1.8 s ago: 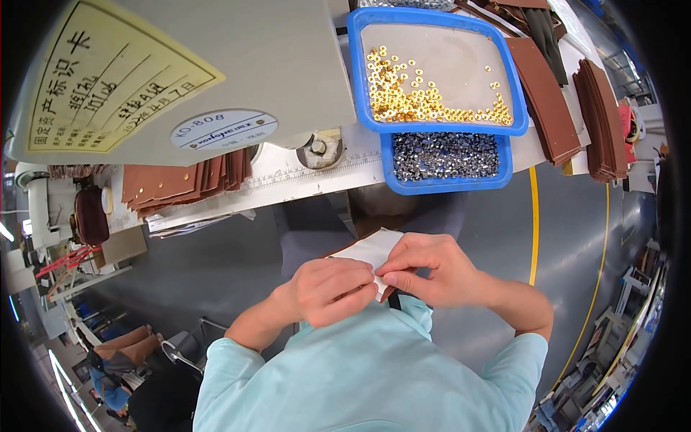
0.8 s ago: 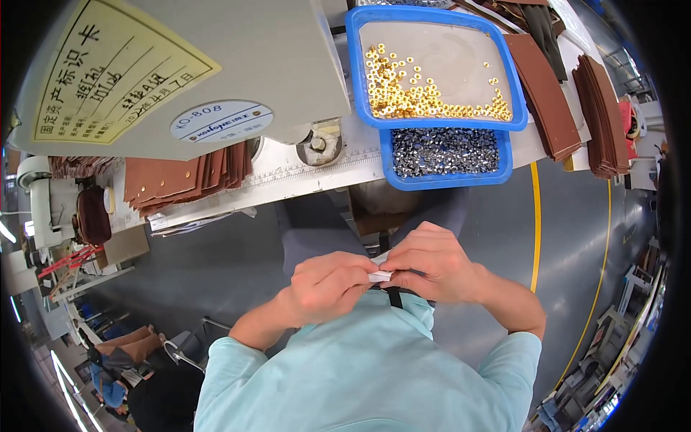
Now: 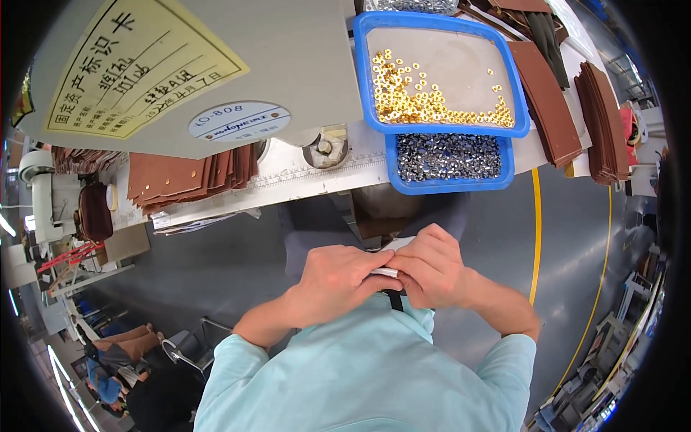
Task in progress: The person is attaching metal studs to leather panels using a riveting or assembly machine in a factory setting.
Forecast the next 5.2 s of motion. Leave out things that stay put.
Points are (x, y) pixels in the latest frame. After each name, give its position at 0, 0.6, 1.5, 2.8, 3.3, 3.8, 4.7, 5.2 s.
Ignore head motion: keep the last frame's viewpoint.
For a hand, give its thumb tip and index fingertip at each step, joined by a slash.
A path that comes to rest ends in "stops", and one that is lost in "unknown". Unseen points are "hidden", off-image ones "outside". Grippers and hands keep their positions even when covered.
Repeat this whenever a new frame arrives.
brown leather panel with gold studs: (389, 265) (339, 241) (151, 192) (163, 121) (206, 125) (211, 125) (173, 135) (170, 149)
brown leather panel with gold studs: hidden hidden hidden hidden hidden hidden (200, 128) (219, 118)
left hand: (392, 284)/(393, 250) (273, 221)/(274, 214) (134, 216)/(111, 201) (123, 115)/(135, 101) (183, 141)/(167, 133) (223, 132)/(179, 92) (169, 134)/(140, 125) (207, 160)/(190, 143)
right hand: (392, 270)/(395, 261) (416, 244)/(420, 244) (323, 275)/(304, 244) (383, 253)/(377, 242) (387, 255)/(383, 244) (379, 255)/(380, 242) (240, 174)/(239, 163) (227, 94)/(235, 96)

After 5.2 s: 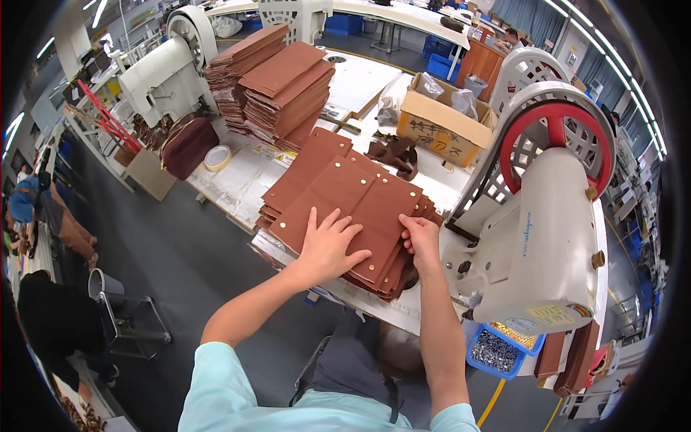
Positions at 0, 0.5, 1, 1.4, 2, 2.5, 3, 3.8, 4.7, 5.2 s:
brown leather panel with gold studs: (322, 201) (322, 202) (322, 202) (322, 202) (322, 202) (322, 202) (322, 202) (330, 203) (384, 202) (438, 275)
brown leather panel with gold studs: (380, 225) (360, 267) (360, 323) (371, 346) (379, 343) (382, 351) (405, 382) (395, 241) (391, 247) hidden
left hand: (366, 254)/(356, 225) (345, 243)/(352, 232) (345, 293)/(360, 296) (354, 304)/(374, 313) (359, 320)/(377, 322) (377, 345)/(378, 325) (403, 355)/(407, 348) (314, 215)/(301, 189) (363, 177)/(361, 183) (395, 328)/(387, 327)
right hand: (404, 219)/(402, 222) (390, 261)/(389, 256) (392, 297)/(378, 293) (411, 311)/(391, 300) (417, 321)/(400, 310) (401, 362)/(395, 346) (428, 379)/(417, 367) (413, 250)/(415, 225) (387, 338)/(388, 329) (390, 389)/(391, 380)

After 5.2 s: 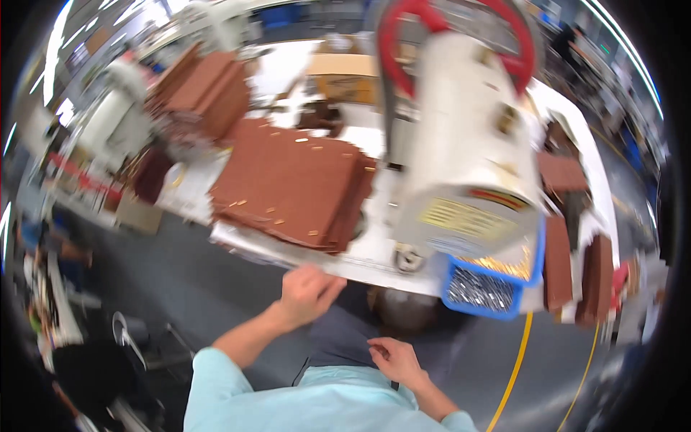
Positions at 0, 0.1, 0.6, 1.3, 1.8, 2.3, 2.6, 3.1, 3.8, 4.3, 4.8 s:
brown leather panel with punched holes: (557, 261) (557, 261) (557, 261) (554, 246) (583, 270) (433, 318) (404, 319) (414, 328) (417, 333) (414, 335) (411, 333)
brown leather panel with punched holes: hidden hidden hidden hidden (589, 257) (589, 257) (589, 257) (574, 252) (574, 256) (576, 252) (613, 250)
left hand: (340, 283)/(331, 283) (366, 318)/(355, 321) (386, 354)/(387, 345) (382, 345)/(384, 335) (410, 354)/(416, 338) (394, 299)/(404, 295) (366, 299)/(375, 304) (383, 314)/(387, 317) (389, 317)/(389, 324) (388, 320)/(391, 322) (384, 317)/(386, 320)
right hand: (373, 349)/(372, 340) (386, 345)/(386, 336) (533, 287)/(566, 256) (531, 280)/(560, 254) (568, 303)/(568, 296) (439, 352)/(436, 341) (539, 281)/(552, 271) (536, 278)/(560, 250) (537, 280)/(554, 257) (545, 270)/(552, 259) (589, 273)/(591, 274)

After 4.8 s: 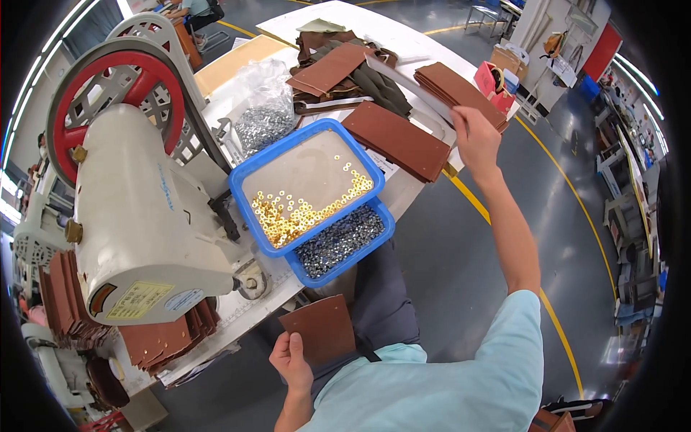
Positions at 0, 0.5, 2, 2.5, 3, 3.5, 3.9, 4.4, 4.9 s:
brown leather panel with punched holes: (321, 330) (327, 329) (401, 321) (413, 331) (387, 337) (333, 372) (319, 376) stops
brown leather panel with punched holes: (412, 89) (427, 151) (419, 184) (431, 232) (479, 280) (382, 263) (347, 269) stops
left hand: (295, 334)/(301, 332) (301, 331)/(307, 329) (397, 277)/(397, 272) (427, 284)/(422, 293) (413, 286)/(418, 294) (313, 312)/(328, 304) (290, 322)/(307, 312) (298, 324)/(313, 319) (300, 325)/(313, 319)
right hand: (450, 118)/(454, 115) (457, 183)/(459, 181) (419, 246)/(418, 241) (448, 285)/(443, 279) (504, 308)/(500, 298) (432, 288)/(422, 269) (383, 293)/(373, 286) (403, 282)/(389, 269) (398, 281)/(386, 270)

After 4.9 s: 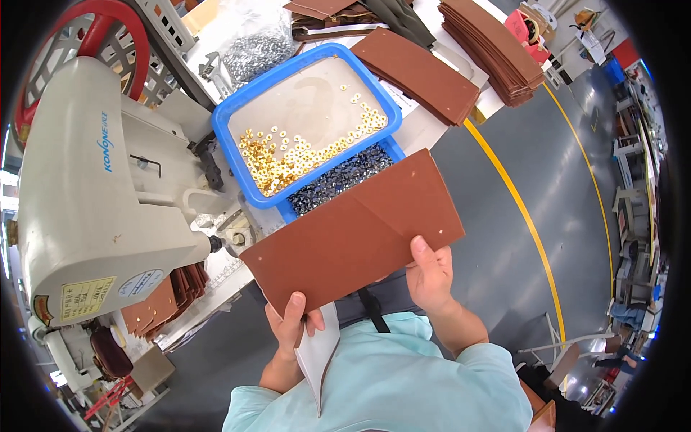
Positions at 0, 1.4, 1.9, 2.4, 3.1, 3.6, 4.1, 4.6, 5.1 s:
brown leather panel with punched holes: (317, 354) (351, 316) (343, 314) (336, 307) (341, 299) (343, 297) (345, 298) (357, 274) (364, 271)
brown leather panel with punched holes: (354, 232) (448, 239) (552, 295) (566, 340) outside outside outside (493, 431) outside
left hand: (292, 292)/(309, 283) (381, 266)/(366, 281) (384, 263)/(389, 270) (371, 253)/(377, 259) (373, 245)/(377, 250) (380, 250)/(387, 251) (380, 249)/(386, 251) (386, 249)/(392, 250) (387, 248)/(394, 250)
right hand: (412, 245)/(398, 230) (492, 254)/(473, 232) (561, 303)/(565, 299) (568, 345)/(571, 346) outside outside outside (491, 431)/outside (499, 425)/(500, 427)

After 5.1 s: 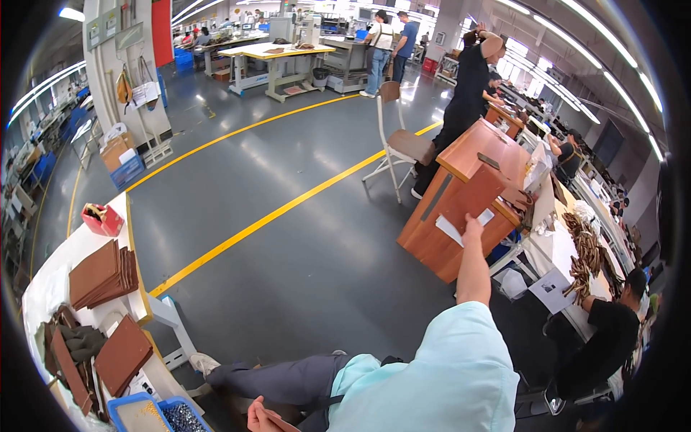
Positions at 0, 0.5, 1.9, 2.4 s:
brown leather panel with punched holes: (281, 421) (292, 428) (300, 427) (300, 430)
brown leather panel with punched holes: (473, 199) (467, 186) (485, 207) (470, 205)
right hand: (463, 214)/(466, 211) (467, 204)/(471, 200) (492, 201)/(496, 202) (480, 199)/(484, 201)

